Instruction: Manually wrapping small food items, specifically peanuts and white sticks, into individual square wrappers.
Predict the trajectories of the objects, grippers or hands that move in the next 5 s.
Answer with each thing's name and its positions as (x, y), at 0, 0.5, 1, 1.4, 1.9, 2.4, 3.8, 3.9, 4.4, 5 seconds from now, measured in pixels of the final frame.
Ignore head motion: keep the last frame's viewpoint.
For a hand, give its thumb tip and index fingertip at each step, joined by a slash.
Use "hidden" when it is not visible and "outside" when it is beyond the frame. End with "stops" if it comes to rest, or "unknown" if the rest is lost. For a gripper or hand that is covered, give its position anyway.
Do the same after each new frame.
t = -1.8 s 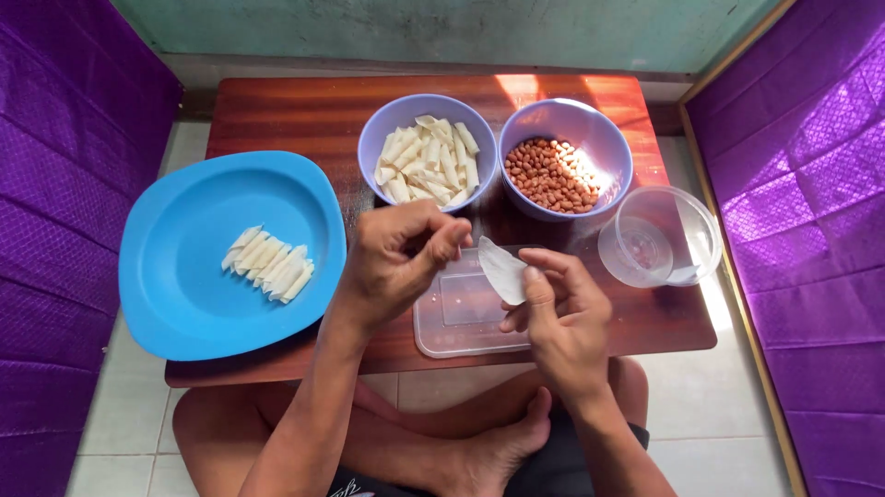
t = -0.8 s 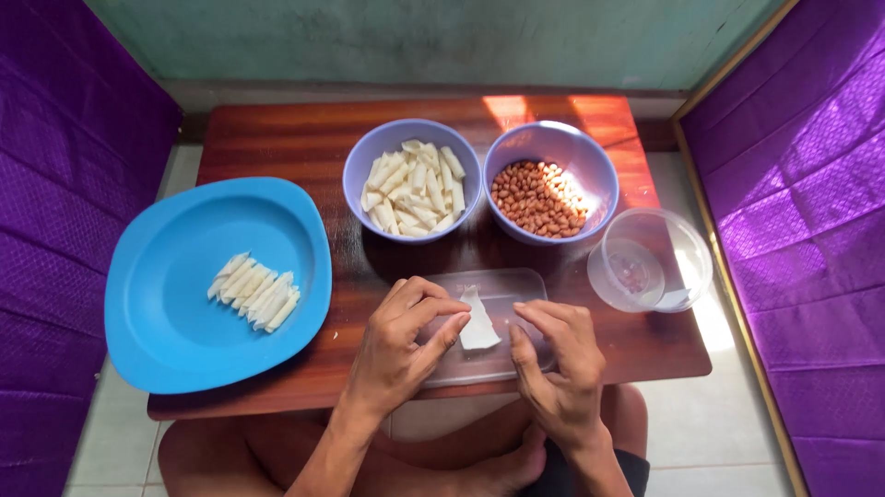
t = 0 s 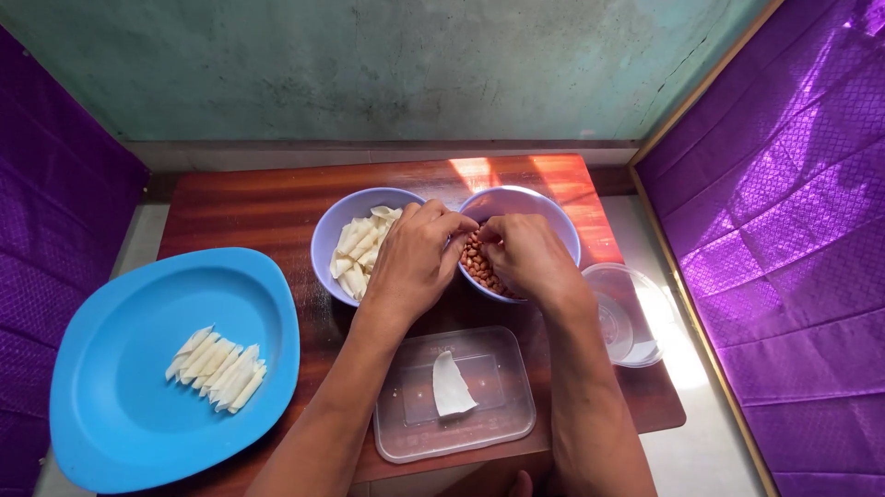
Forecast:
left hand: (465, 239)/(471, 231) (468, 240)/(471, 235) (468, 239)/(471, 235) (471, 239)/(472, 236) (474, 239)/(472, 239) (473, 239)/(472, 239) (451, 425)/(449, 418) (450, 420)/(449, 416) (447, 416)/(448, 414) (450, 416)/(450, 407)
right hand: (495, 249)/(488, 249) (507, 242)/(501, 239) (485, 265)/(486, 260) (481, 262)/(485, 259) (482, 261)/(485, 259) (482, 259)/(487, 261) (461, 412)/(459, 408) (460, 412)/(457, 408) (463, 415)/(456, 395) (460, 407)/(454, 406)

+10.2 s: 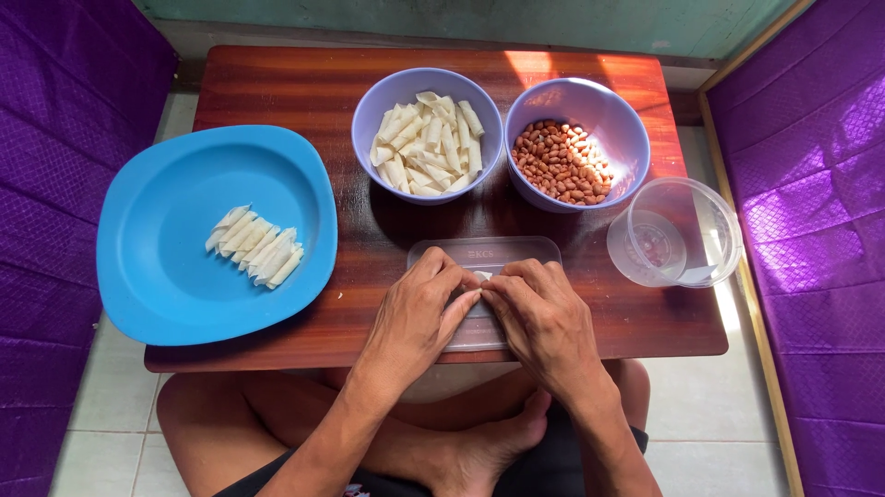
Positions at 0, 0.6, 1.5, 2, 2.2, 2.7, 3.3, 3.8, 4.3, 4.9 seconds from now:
left hand: (477, 295)/(473, 293) (477, 292)/(474, 287) (477, 291)/(475, 287) (477, 288)/(478, 274) (470, 275)/(484, 255) (484, 281)/(487, 270) (489, 279)/(477, 281) (488, 280)/(478, 281) (486, 278)/(477, 282) (492, 283)/(481, 284)
right hand: (486, 288)/(486, 289) (489, 292)/(485, 287) (491, 286)/(481, 284) (488, 283)/(485, 280) (490, 286)/(479, 286) (495, 269)/(478, 288) (495, 278)/(484, 276) (494, 283)/(489, 276) (488, 292)/(490, 270) (501, 279)/(490, 281)

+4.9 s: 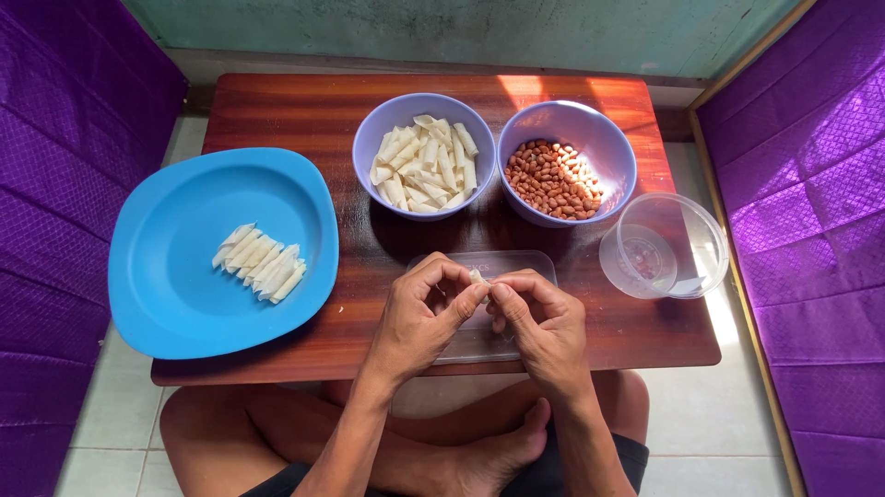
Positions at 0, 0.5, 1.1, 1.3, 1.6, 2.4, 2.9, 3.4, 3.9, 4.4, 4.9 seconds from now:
small white food wrapper: (477, 277) (524, 269) (529, 259) (529, 260) (517, 259) (520, 258) (518, 273) (522, 275) (521, 273) (509, 281) (502, 293)
left hand: (489, 291)/(478, 293) (530, 286)/(522, 285) (532, 273)/(524, 273) (531, 275)/(525, 272) (521, 276)/(514, 266) (529, 274)/(520, 273) (534, 287)/(513, 267) (544, 293)/(536, 269) (529, 282)/(530, 266) (517, 289)/(517, 279) (500, 298)/(505, 283)
right hand: (498, 288)/(488, 291) (606, 283)/(613, 258) (583, 298)/(608, 271) (587, 295)/(609, 248) (536, 310)/(548, 264) (536, 271)/(528, 266) (539, 282)/(516, 276) (530, 288)/(511, 292) (529, 286)/(511, 283) (516, 294)/(514, 278) (504, 305)/(501, 294)

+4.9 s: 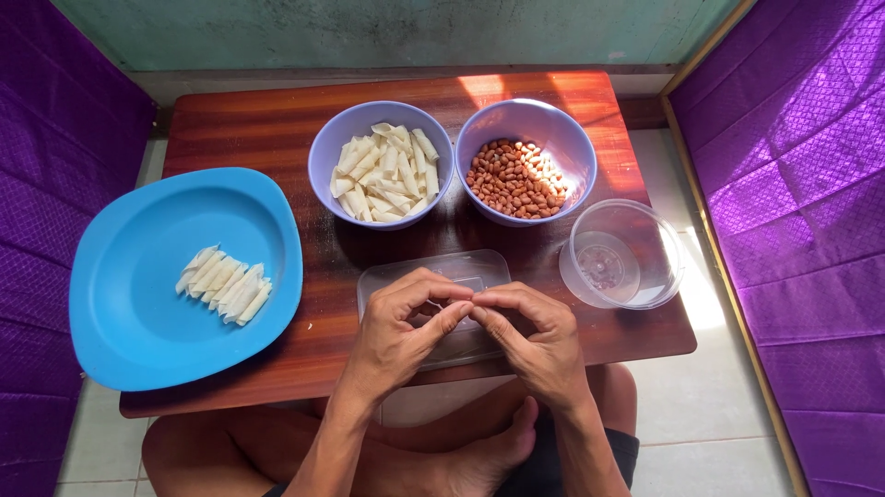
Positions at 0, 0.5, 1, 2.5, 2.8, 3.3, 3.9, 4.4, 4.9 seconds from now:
small white food wrapper: (470, 302) (462, 309) (459, 305) (467, 310) (468, 309) (449, 312) stops
left hand: (468, 308)/(472, 292) (457, 316)/(462, 307) (450, 315)/(452, 303) (458, 326)/(459, 314) (459, 328)/(462, 313) (442, 326)/(445, 311) (440, 325)/(444, 305) (438, 321)/(441, 305) (433, 315)/(436, 303)

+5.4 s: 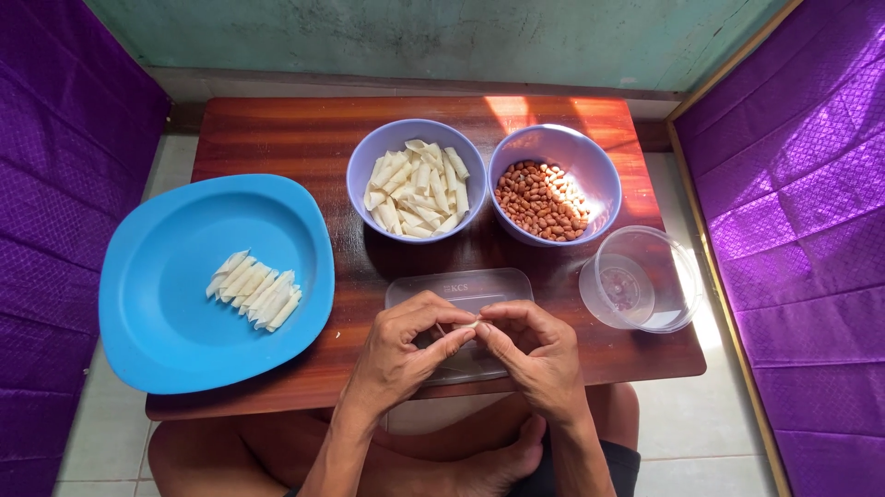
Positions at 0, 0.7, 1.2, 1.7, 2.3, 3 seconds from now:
small white food wrapper: (474, 324) (414, 324) (193, 265) (208, 267) stops
left hand: (469, 339)/(474, 323) (408, 333)/(410, 322) (171, 276)/(186, 270) (196, 277)/(204, 271) (195, 273)/(207, 267) (190, 271)/(208, 266)
right hand: (482, 336)/(484, 316) (427, 334)/(419, 322) (212, 255)/(202, 255) (220, 258)/(224, 259) stops

